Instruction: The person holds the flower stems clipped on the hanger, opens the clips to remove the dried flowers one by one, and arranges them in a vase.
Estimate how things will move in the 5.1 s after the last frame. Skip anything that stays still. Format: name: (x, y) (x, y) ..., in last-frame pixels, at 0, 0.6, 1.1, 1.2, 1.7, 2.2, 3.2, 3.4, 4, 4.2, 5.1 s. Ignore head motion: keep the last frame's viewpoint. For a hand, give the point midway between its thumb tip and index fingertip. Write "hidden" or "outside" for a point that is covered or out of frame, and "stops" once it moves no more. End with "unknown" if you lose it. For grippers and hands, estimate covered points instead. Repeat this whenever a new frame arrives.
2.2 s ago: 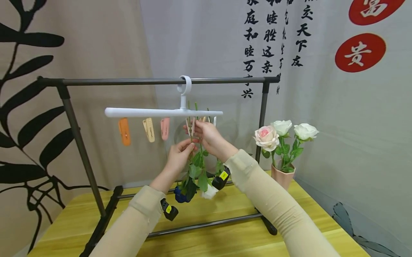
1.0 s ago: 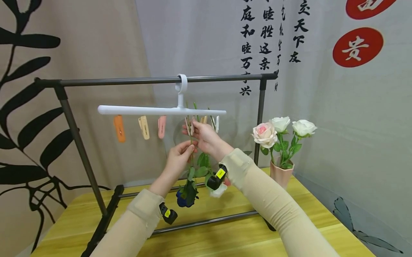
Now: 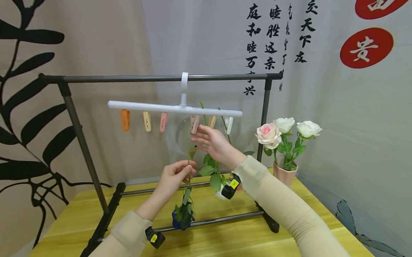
blue rose: (185, 207) (182, 211) (192, 225) (192, 230) (187, 230) (230, 126) (305, 84) (299, 96) (285, 119) (291, 117) (272, 130)
white rose: (214, 174) (214, 174) (214, 174) (214, 174) (214, 174) (214, 174) (218, 166) (218, 168) (216, 179) stops
left hand: (190, 165) (188, 155) (198, 175) (200, 179) (191, 174) (182, 154) (205, 130) (205, 131) (206, 134) stops
right hand: (193, 127) (198, 146) (201, 167) (202, 172) (205, 172) (274, 103) (294, 135) (291, 143) (288, 160) (287, 162) (278, 158)

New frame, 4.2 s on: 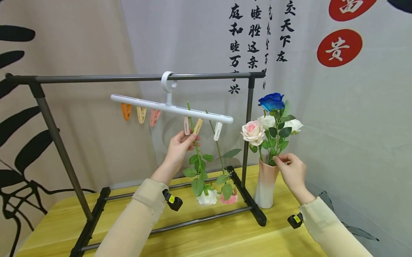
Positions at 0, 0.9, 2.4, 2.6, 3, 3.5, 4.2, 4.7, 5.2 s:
blue rose: (274, 114) (257, 127) (276, 142) (276, 142) (280, 144) (265, 147) (275, 150) (276, 151) (274, 140)
right hand: (272, 158) (263, 155) (273, 163) (273, 162) (276, 162) (267, 160) (276, 164) (272, 167) (270, 152)

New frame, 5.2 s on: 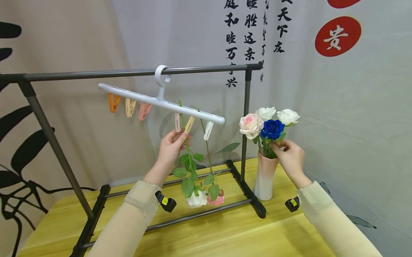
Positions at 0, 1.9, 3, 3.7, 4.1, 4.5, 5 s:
blue rose: (272, 133) (295, 131) stops
white rose: (192, 177) (191, 178) (201, 174) (200, 177) (199, 185) (198, 199) (192, 199)
left hand: (184, 132) (183, 132) (191, 138) (190, 140) (192, 149) (191, 158) (189, 152)
right hand: (269, 146) (284, 154) (195, 123) (188, 115) (191, 113) (194, 122) (199, 140)

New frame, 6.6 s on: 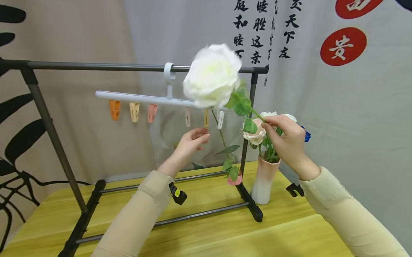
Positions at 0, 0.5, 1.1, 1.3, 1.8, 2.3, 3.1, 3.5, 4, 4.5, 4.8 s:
white rose: (227, 89) (286, 81) (280, 108) (267, 117) (272, 115) (277, 126) (272, 128) (275, 130) (279, 129) stops
pink rose: (230, 165) (230, 165) (229, 176) (230, 176) (235, 176) stops
left hand: (206, 132) (212, 128) (213, 129) (214, 130) (215, 130) (216, 130) (216, 133) (216, 133) (216, 135) (221, 143) (223, 143)
right hand: (258, 123) (272, 136) (268, 152) (265, 156) (266, 155) (269, 149) (267, 142) (268, 149) (257, 148) (220, 120) (218, 118)

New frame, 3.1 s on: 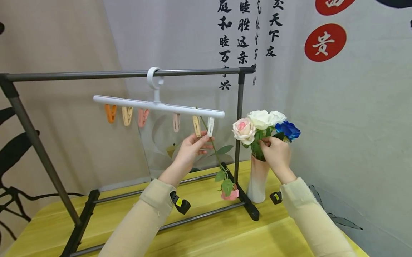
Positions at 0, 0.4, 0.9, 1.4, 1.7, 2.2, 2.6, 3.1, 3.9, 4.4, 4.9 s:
pink rose: (225, 178) (226, 178) (225, 177) (225, 179) (226, 178) (227, 183) (221, 197) (208, 218) (197, 230) (249, 138) (322, 90)
left hand: (205, 134) (205, 134) (205, 136) (211, 144) (213, 144) (217, 151) (212, 162) (205, 174) (199, 198) (186, 194) (187, 200)
right hand: (257, 141) (258, 147) (246, 147) (209, 120) (206, 119) (207, 116) (208, 121) (210, 163) (203, 190) (246, 159) (278, 137)

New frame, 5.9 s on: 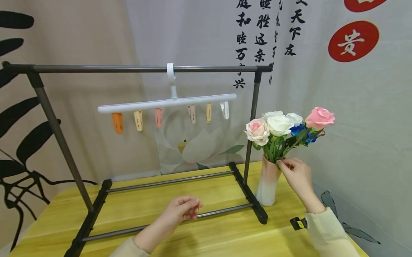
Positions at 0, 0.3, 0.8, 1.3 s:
pink rose: (311, 128) (315, 139) (302, 140) (290, 147)
right hand: (275, 162) (284, 154) (278, 158) unknown

